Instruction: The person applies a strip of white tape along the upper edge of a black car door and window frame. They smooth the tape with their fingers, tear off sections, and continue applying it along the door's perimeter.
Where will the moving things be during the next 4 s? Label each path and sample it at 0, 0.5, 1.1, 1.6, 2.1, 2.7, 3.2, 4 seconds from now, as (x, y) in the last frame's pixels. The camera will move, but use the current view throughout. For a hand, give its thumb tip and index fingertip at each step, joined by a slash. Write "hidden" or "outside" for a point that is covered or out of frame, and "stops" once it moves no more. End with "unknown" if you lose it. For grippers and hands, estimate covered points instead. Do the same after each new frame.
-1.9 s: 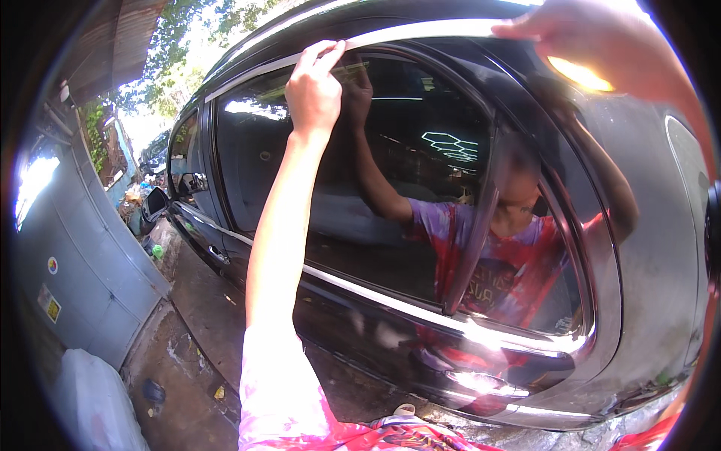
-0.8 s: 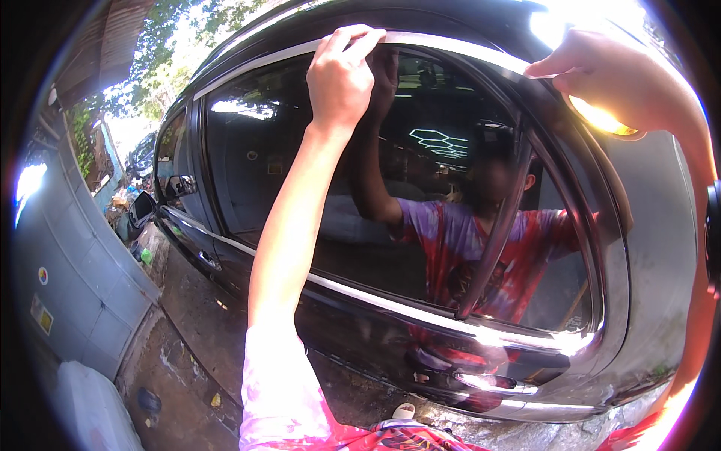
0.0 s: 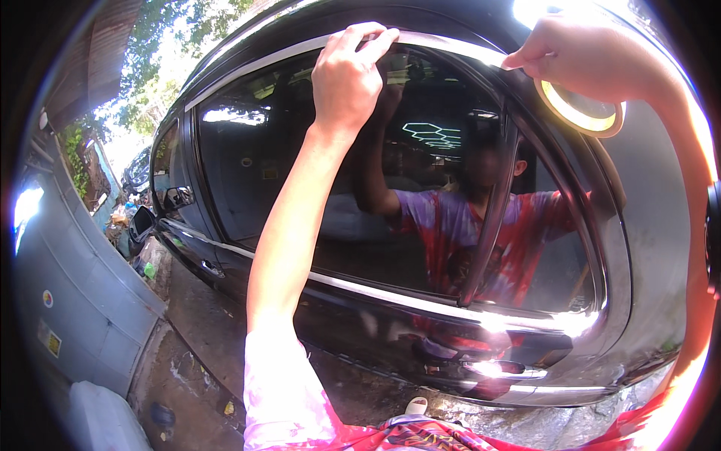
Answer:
roll of white masking tape with yellow core: (580, 101) (560, 113) (537, 136) (543, 136) (542, 139) (524, 137) (557, 266) hidden
strip of white tape: (448, 44) (444, 53) (441, 72) (459, 74) (462, 75) (426, 48) (503, 139) (519, 154)
left hand: (363, 53)/(393, 33) (369, 48)/(399, 33) (372, 58)/(403, 44) (405, 70)/(442, 56) (406, 70)/(443, 57) (437, 103)/(469, 86) (411, 93)/(458, 77) (441, 99)/(473, 95)
right hand: (529, 62)/(530, 66) (520, 72)/(522, 80) (501, 92)/(504, 103) (515, 89)/(517, 103) (504, 97)/(507, 102) (501, 117)/(493, 101) (536, 318)/(528, 262) (568, 265)/(570, 236)

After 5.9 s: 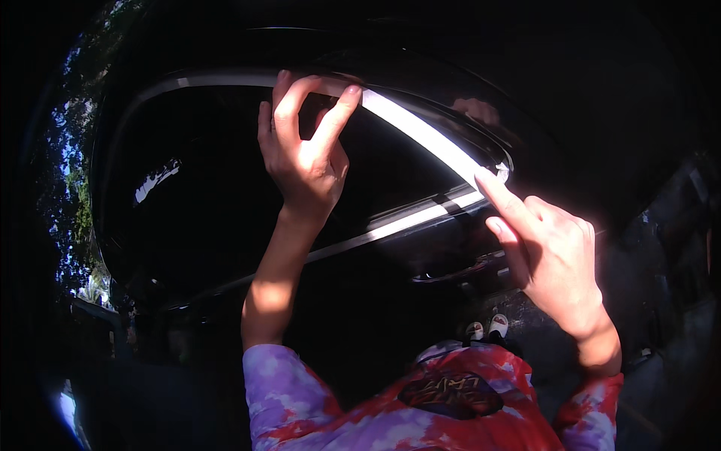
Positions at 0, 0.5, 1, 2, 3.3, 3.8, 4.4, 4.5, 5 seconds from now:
roll of white masking tape with yellow core: hidden hidden hidden (536, 220) hidden hidden hidden hidden (515, 232)
strip of white tape: (406, 121) (406, 110) (389, 121) (390, 132) (422, 128) (422, 145) (436, 132) (421, 131) (455, 120)
left hand: (322, 116)/(363, 91) (308, 133)/(346, 86) (322, 132)/(346, 96) (440, 147)/(362, 108) (489, 143)/(382, 94) (497, 162)/(397, 114) (506, 163)/(418, 103) (500, 157)/(404, 98) (493, 158)/(401, 89)
right hand: (506, 218)/(483, 173) (518, 211)/(491, 157) (503, 198)/(484, 155) (515, 245)/(507, 226) (520, 217)/(503, 171) (521, 218)/(511, 183) (519, 216)/(520, 177) (510, 204)/(521, 169) (513, 169)/(519, 176)

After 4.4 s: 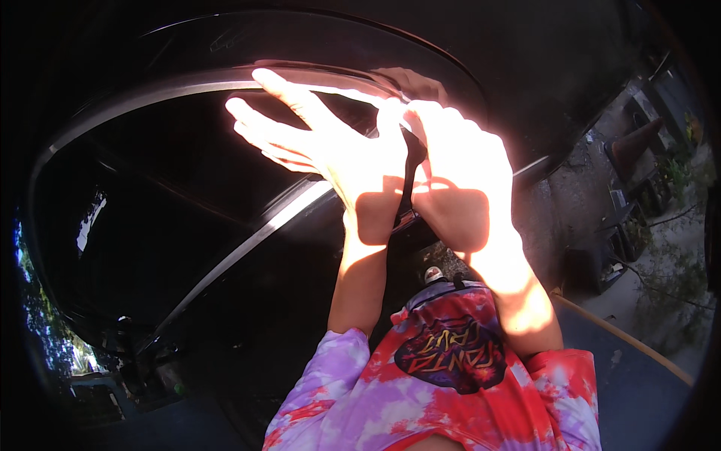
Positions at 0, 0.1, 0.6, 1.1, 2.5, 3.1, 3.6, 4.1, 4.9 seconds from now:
roll of white masking tape with yellow core: hidden hidden (429, 176) hidden (494, 209) (414, 269) hidden hidden (196, 382)
strip of white tape: (332, 90) (317, 94) (352, 73) (346, 84) hidden hidden hidden hidden hidden
left hand: (399, 104)/(266, 71) (389, 99)/(249, 71) (383, 101)/(244, 62) (384, 100)/(244, 63) unknown
right hand: (427, 157)/(417, 115) (413, 148)/(416, 105) (410, 108)/(421, 114) (400, 122)/(412, 126) (474, 179)/(473, 178) (424, 238)/(418, 229) (391, 251)/(396, 251) (273, 317)/(277, 315) (201, 373)/(185, 364)

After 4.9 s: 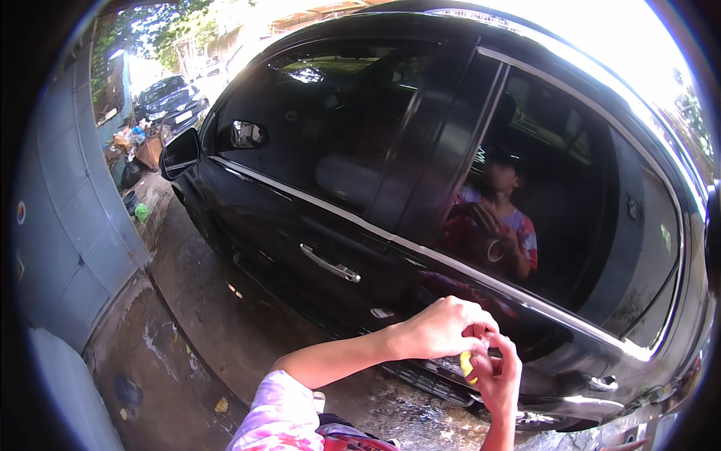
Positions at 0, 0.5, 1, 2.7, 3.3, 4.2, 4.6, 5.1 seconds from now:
roll of white masking tape with yellow core: (471, 363) (284, 255) (237, 218) hidden hidden (234, 65) (255, 56) (259, 54)
strip of white tape: hidden hidden (231, 211) (228, 97) (230, 97) (241, 97) (233, 102) (232, 106)
left hand: (481, 347)/(491, 329) (281, 248)/(281, 245) (226, 209)/(228, 211) (212, 115)/(210, 117) (213, 116)/(211, 118) (205, 101)/(221, 84) (209, 102)/(227, 94) (211, 121)/(215, 124)
right hand: (471, 360)/(486, 335) (280, 265)/(273, 236) (242, 228)/(225, 190) (265, 56)/(259, 59) (267, 54)/(261, 56) (230, 64)/(233, 57) (252, 52)/(254, 51) (251, 52)/(257, 42)

